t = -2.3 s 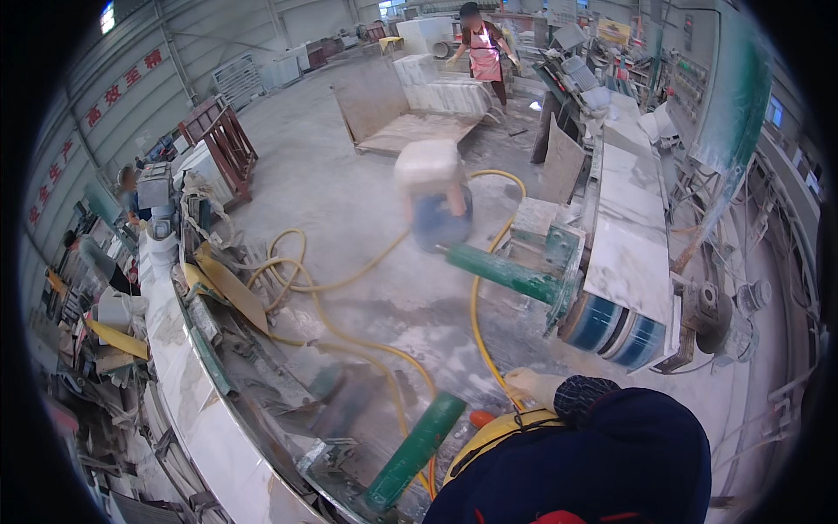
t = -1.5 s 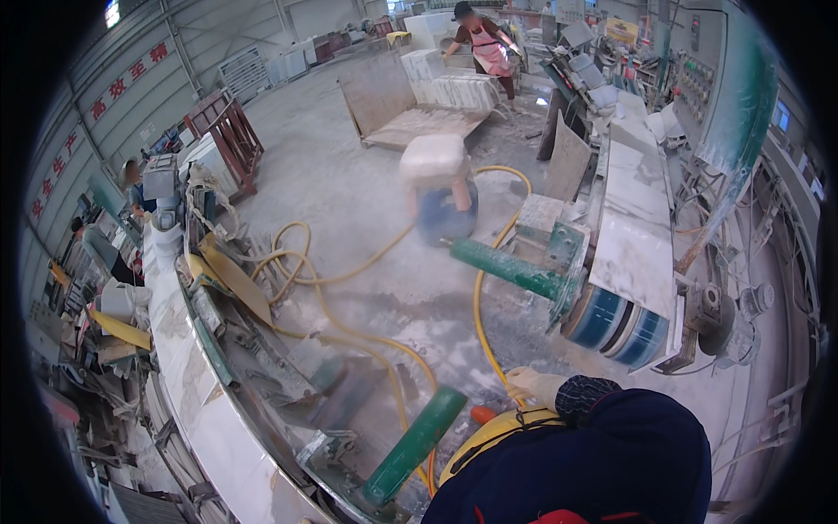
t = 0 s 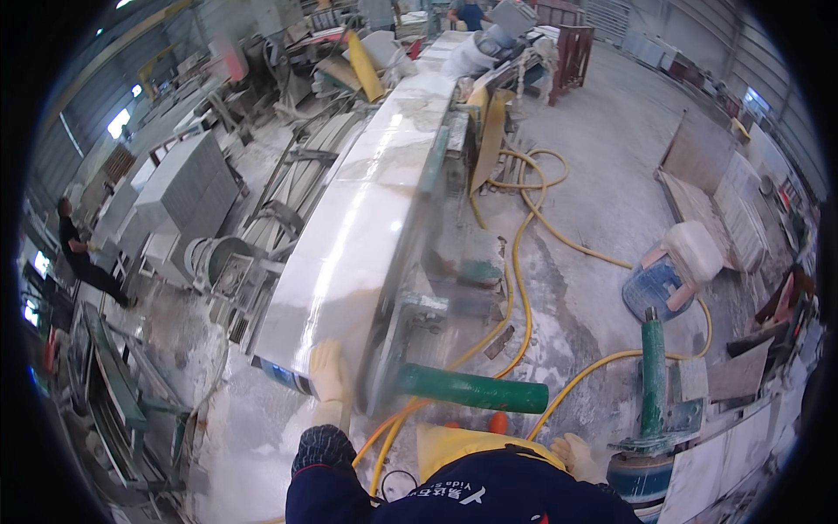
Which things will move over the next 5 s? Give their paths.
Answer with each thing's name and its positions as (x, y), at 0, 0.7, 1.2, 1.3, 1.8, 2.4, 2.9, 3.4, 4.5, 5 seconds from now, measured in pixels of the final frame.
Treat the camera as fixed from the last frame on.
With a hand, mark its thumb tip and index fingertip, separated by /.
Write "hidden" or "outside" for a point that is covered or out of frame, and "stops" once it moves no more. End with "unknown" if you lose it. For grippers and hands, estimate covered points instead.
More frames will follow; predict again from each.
grey and white marble tile: (321, 327) (321, 327) (318, 332) (317, 330) (315, 331) (313, 328) (307, 343) (396, 331) (629, 500) (645, 501)
left hand: (341, 359)/(339, 344) (340, 365)/(339, 349) (338, 370)/(337, 354) (338, 371)/(337, 355) (342, 377)/(338, 359) (347, 380)/(342, 363) (311, 400)/(319, 391) (362, 380)/(368, 371) (623, 464)/(612, 461) (628, 459)/(619, 456)
right hand: (568, 435)/(564, 434) (568, 427)/(566, 426) (566, 427)/(564, 425) (565, 427)/(564, 424) (528, 402)/(521, 404) (363, 325)/(362, 317) (331, 363)/(329, 346) (430, 381)/(429, 348) (562, 514)/(566, 506) (594, 519)/(597, 507)

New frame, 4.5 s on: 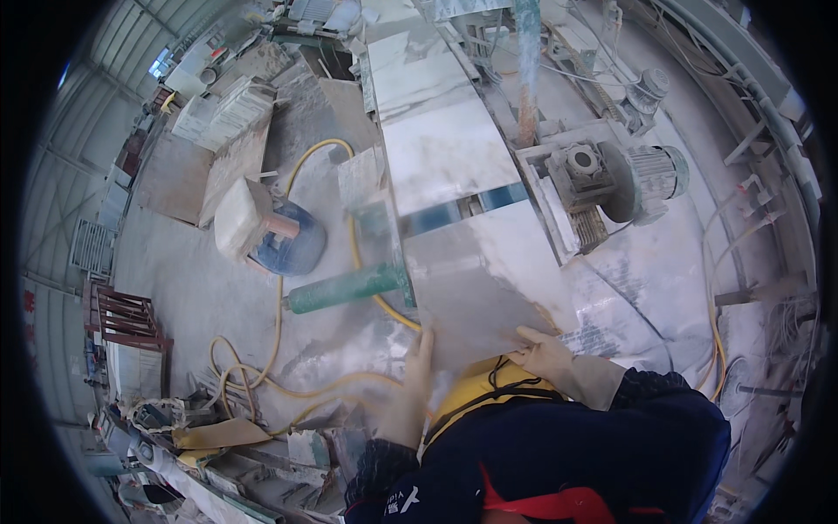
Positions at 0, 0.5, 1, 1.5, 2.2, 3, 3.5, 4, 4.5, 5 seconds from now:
grey and white marble tile: (482, 282) (476, 264) (475, 254) (469, 246) (474, 245) (465, 236) (465, 235) (449, 254) (454, 245) (450, 244)
left hand: (430, 329)/(436, 328) (427, 317)/(431, 313) (426, 309)/(432, 306) (426, 307)/(432, 308) (409, 331)/(417, 325) (372, 458)/(374, 452) outside outside stops
right hand: (516, 340)/(508, 332) (512, 317)/(499, 312) (510, 314)/(500, 308) (499, 324)/(499, 310) (511, 295)/(505, 289) (514, 259)/(506, 259) (486, 274)/(479, 274) (454, 302)/(448, 273) (434, 283)/(418, 260) (438, 295)/(425, 285)

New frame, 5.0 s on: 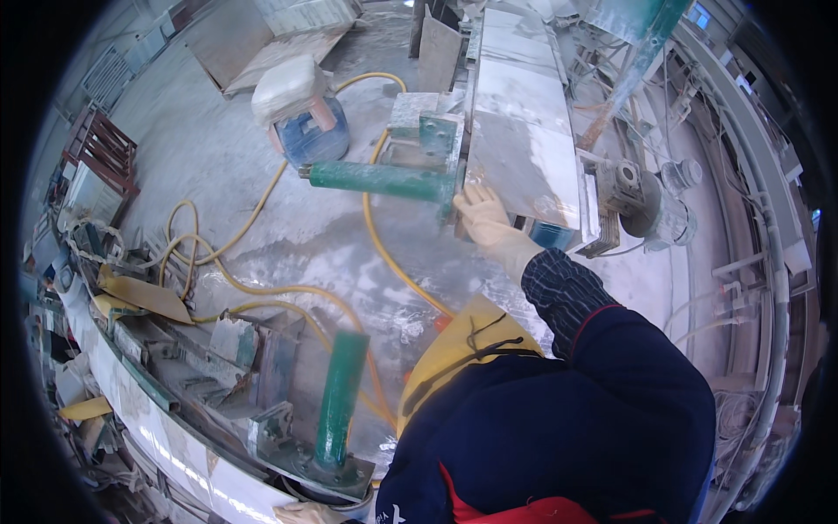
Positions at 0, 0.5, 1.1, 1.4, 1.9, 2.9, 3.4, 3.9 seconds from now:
grey and white marble tile: (521, 168) (505, 160) stops
left hand: (288, 505)/(277, 509) (291, 505)/(275, 507) (292, 504)/(275, 508) (291, 500)/(275, 505) (293, 498)/(278, 502) (285, 497)/(272, 502) (308, 508)/(298, 511) (308, 505)/(294, 510)
right hand: (466, 221)/(459, 207) (456, 319)/(451, 312) (451, 325)/(454, 318) (453, 321)/(450, 316) (455, 328)/(452, 322) (454, 334)/(453, 325) (458, 314)/(459, 313) (451, 308)/(452, 310)

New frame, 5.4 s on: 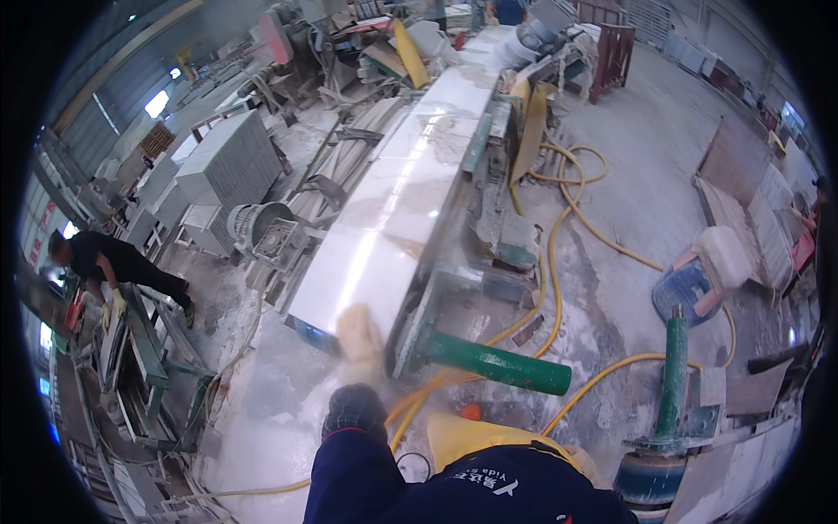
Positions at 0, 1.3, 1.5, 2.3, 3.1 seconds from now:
white marble tile with a tan corner: (355, 283) (346, 293) (345, 293) (355, 298) (331, 332)
left hand: (370, 322)/(365, 306) (368, 332)/(361, 316) (367, 334)/(360, 319) (340, 338)/(322, 341) (327, 371)/(328, 365)
right hand: (556, 451)/(550, 453) (552, 445)/(556, 441) (554, 445)/(561, 438) (449, 319)/(448, 304) (361, 352)/(364, 330)

